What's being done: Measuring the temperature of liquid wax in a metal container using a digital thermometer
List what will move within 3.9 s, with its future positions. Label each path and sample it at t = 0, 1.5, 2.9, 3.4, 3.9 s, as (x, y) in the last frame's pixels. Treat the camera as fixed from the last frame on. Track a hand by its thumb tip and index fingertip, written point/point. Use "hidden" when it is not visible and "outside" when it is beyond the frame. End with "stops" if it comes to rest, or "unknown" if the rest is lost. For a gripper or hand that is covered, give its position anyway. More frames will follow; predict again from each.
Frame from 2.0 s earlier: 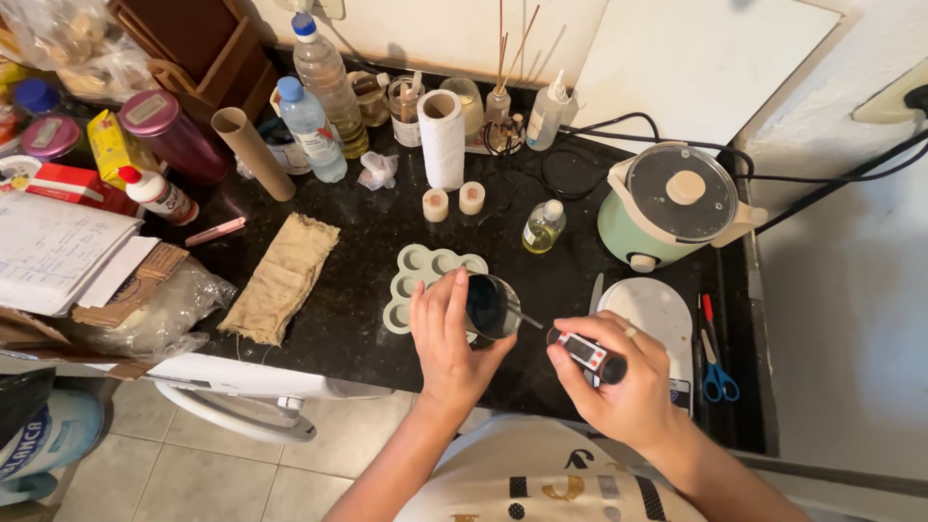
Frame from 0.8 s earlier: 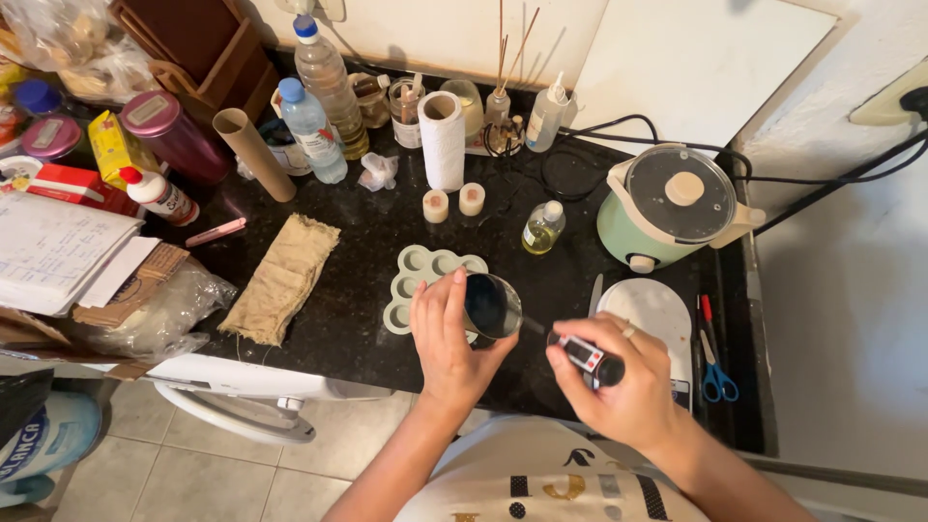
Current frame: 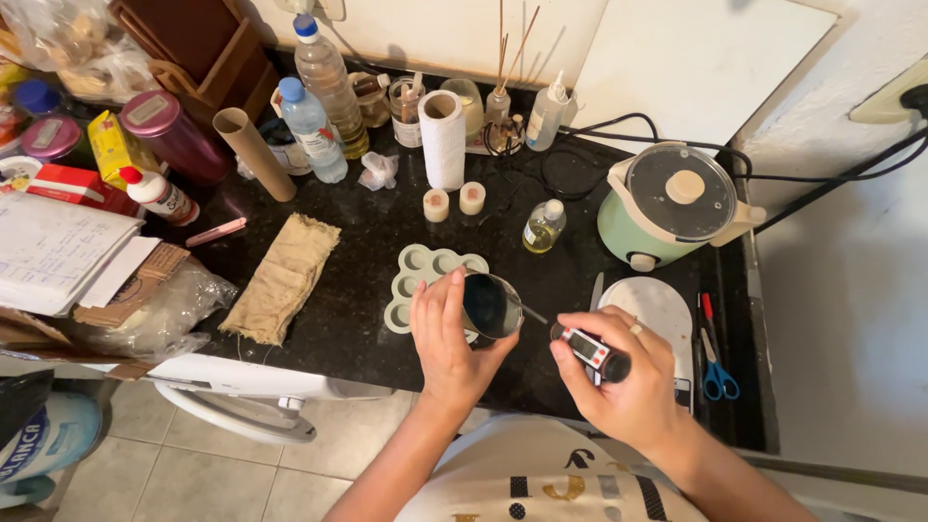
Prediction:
metal wax container: (487, 306) (481, 307) (437, 283) (430, 280) (430, 279)
digital probe thermometer: (587, 348) (583, 328) (519, 321) (506, 323) (505, 336)
left hand: (516, 314)/(458, 275) (517, 324)/(446, 258) (464, 299)/(406, 239) (457, 292)/(401, 237) (456, 295)/(402, 235)
right hand: (558, 343)/(564, 320) (549, 326)/(547, 303) (491, 316)/(495, 299) (477, 319)/(484, 302) (473, 335)/(479, 319)

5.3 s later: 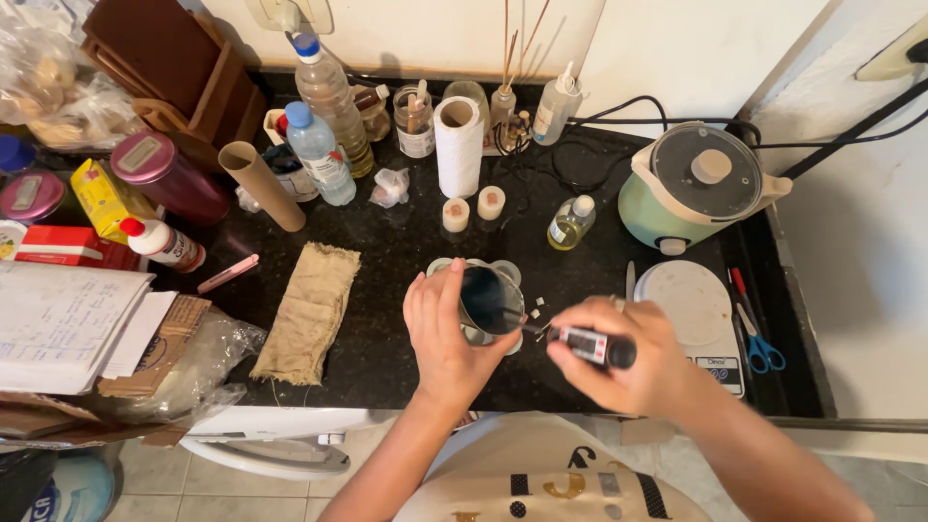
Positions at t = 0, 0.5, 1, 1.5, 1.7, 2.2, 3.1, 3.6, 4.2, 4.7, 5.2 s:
digital probe thermometer: (589, 344) (566, 309) (561, 304) (580, 348) (582, 355) (584, 341) (589, 341) (583, 366) (599, 345) (596, 349) (591, 358)
left hand: (516, 316)/(455, 257) (523, 340)/(449, 260) (520, 343)/(450, 263) (503, 315)/(456, 282) (498, 311)/(455, 278) (506, 314)/(456, 276) (507, 311)/(461, 277) (512, 318)/(462, 282) stops
right hand: (552, 351)/(555, 335) (539, 322)/(539, 306) (534, 311)/(532, 295) (544, 345)/(551, 325) (547, 354)/(553, 334) (549, 339)/(562, 318) (551, 340)/(563, 320) (548, 368)/(555, 351) (561, 344)/(573, 320) (560, 347)/(566, 330) (556, 359)/(562, 342)

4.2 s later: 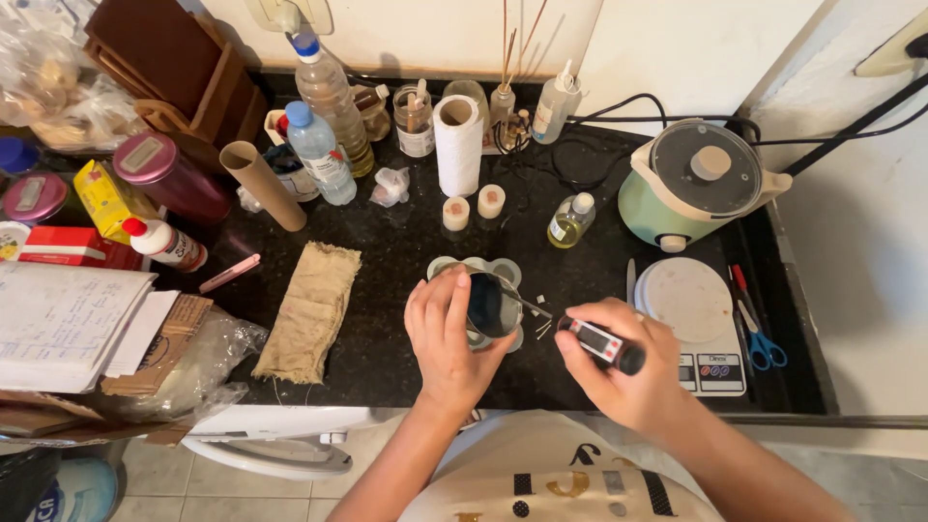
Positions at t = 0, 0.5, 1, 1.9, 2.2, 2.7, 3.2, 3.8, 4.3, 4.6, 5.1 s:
digital probe thermometer: (597, 341) (595, 345) (590, 354) (584, 366) (587, 360) (587, 343) (579, 352) (584, 343) (586, 346) (588, 340) (588, 353)
right hand: (559, 339)/(571, 315) (558, 343)/(564, 326) (555, 355)/(560, 338) (542, 367)/(547, 340) (550, 364)/(551, 340) (552, 339)/(557, 313) (545, 354)/(547, 330) (547, 342)/(552, 316) (551, 348)/(553, 326) (554, 338)/(557, 316) (553, 358)/(554, 334)

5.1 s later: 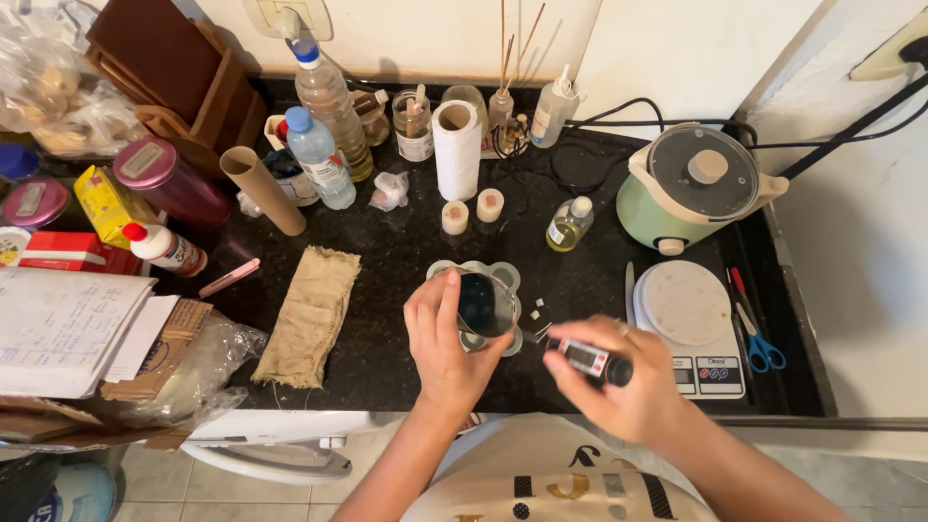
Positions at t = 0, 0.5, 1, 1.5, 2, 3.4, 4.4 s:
metal wax container: (480, 306) (482, 310) (487, 319) (531, 352) (585, 372) (545, 307) (525, 294)
digital probe thermometer: (586, 357) (585, 364) (587, 381) (638, 423) (711, 452) (603, 472) (623, 479)
left hand: (506, 308)/(452, 277) (508, 314)/(452, 282) (519, 326)/(455, 289) (556, 357)/(503, 319) (613, 376)/(558, 337) (581, 333)/(502, 279) (565, 333)/(467, 256)
right hand: (552, 361)/(552, 337) (549, 364)/(553, 341) (551, 380)/(556, 354) (599, 410)/(609, 388) (668, 441)/(674, 419) (567, 442)/(589, 413) (581, 441)/(603, 409)

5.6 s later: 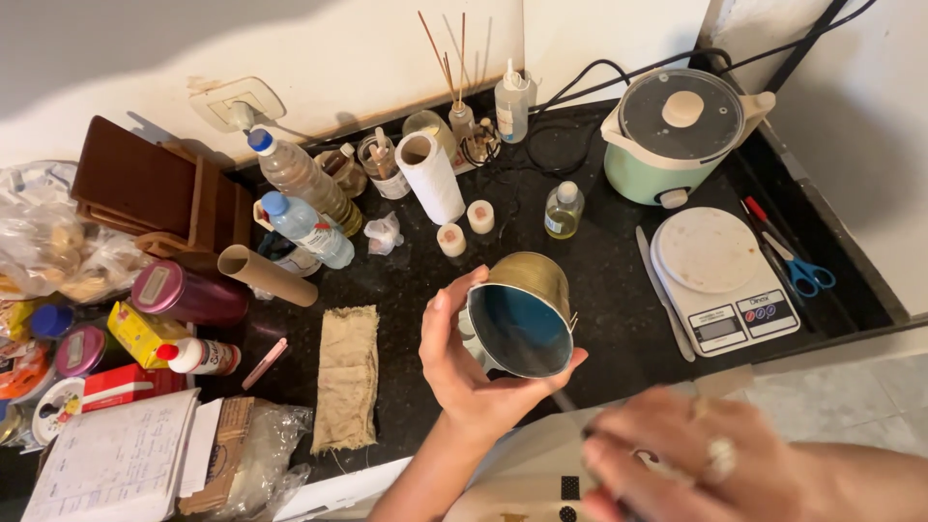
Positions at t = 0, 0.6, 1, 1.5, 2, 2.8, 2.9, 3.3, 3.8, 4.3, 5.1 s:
metal wax container: (521, 318) (523, 317) (525, 320) (527, 321) (533, 324) (542, 341) (542, 344) (536, 347) (529, 352) (522, 346) (522, 332)
digital probe thermometer: (615, 476) (589, 454) (596, 455) (646, 463) (604, 456) (627, 327) (599, 321) (606, 346) (567, 384) (599, 404) (661, 403)
left hand: (582, 355)/(440, 301) (582, 360)/(439, 298) (587, 366)/(436, 305) (590, 373)/(438, 308) (591, 374)/(447, 308) (585, 395)/(499, 265) (583, 400)/(498, 271) (575, 403)/(488, 272) (566, 404)/(485, 278) (579, 402)/(470, 290) (548, 339)/(493, 302)
right hand: (589, 493)/(602, 446) (581, 510)/(587, 450) (589, 512)/(601, 464) (625, 470)/(638, 425) (592, 507)/(613, 464) (576, 345)/(587, 324) (558, 337)/(576, 317) (556, 362)/(555, 340) (527, 400)/(545, 384) (549, 410)/(547, 372) (611, 396)/(611, 364)

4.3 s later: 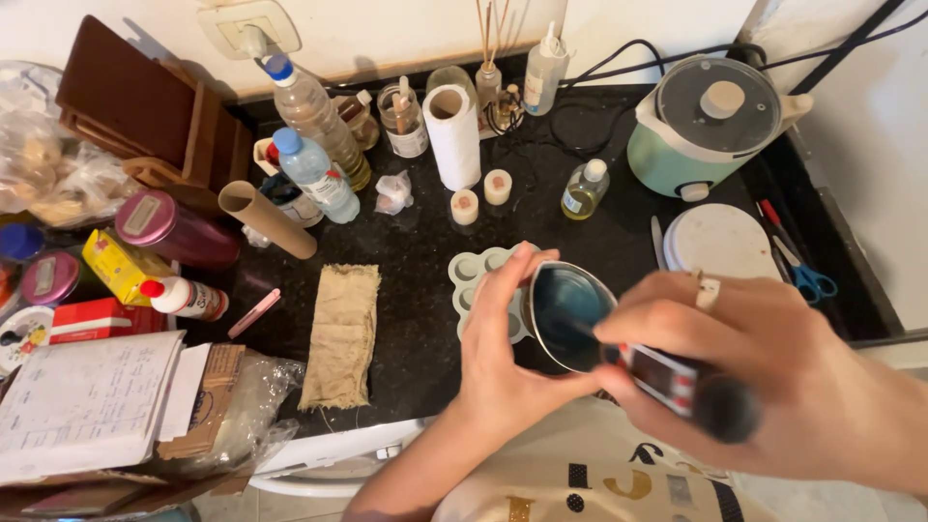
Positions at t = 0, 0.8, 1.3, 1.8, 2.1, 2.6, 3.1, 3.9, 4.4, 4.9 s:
metal wax container: (570, 315) (557, 303) (559, 301) (558, 302) (555, 299) (553, 293) (551, 291) stops
digital probe thermometer: (666, 378) (707, 386) (684, 423) (699, 397) (693, 391) (687, 386) (690, 386) (682, 377) (678, 393) (732, 402)
left hand: (622, 378)/(520, 250) (578, 314)/(535, 268) (580, 318)/(537, 263) (579, 314)/(533, 265) (577, 311)/(532, 263) (576, 302)/(530, 256) (580, 307)/(528, 253) (573, 298)/(523, 254) stops
right hand: (605, 381)/(610, 341) (648, 376)/(658, 342) (625, 420)/(625, 375) (629, 387)/(647, 345) (636, 380)/(647, 349) (632, 381)/(647, 344) (634, 388)/(641, 348) (626, 375)/(639, 334) (625, 389)/(630, 349) (668, 387)/(682, 353)

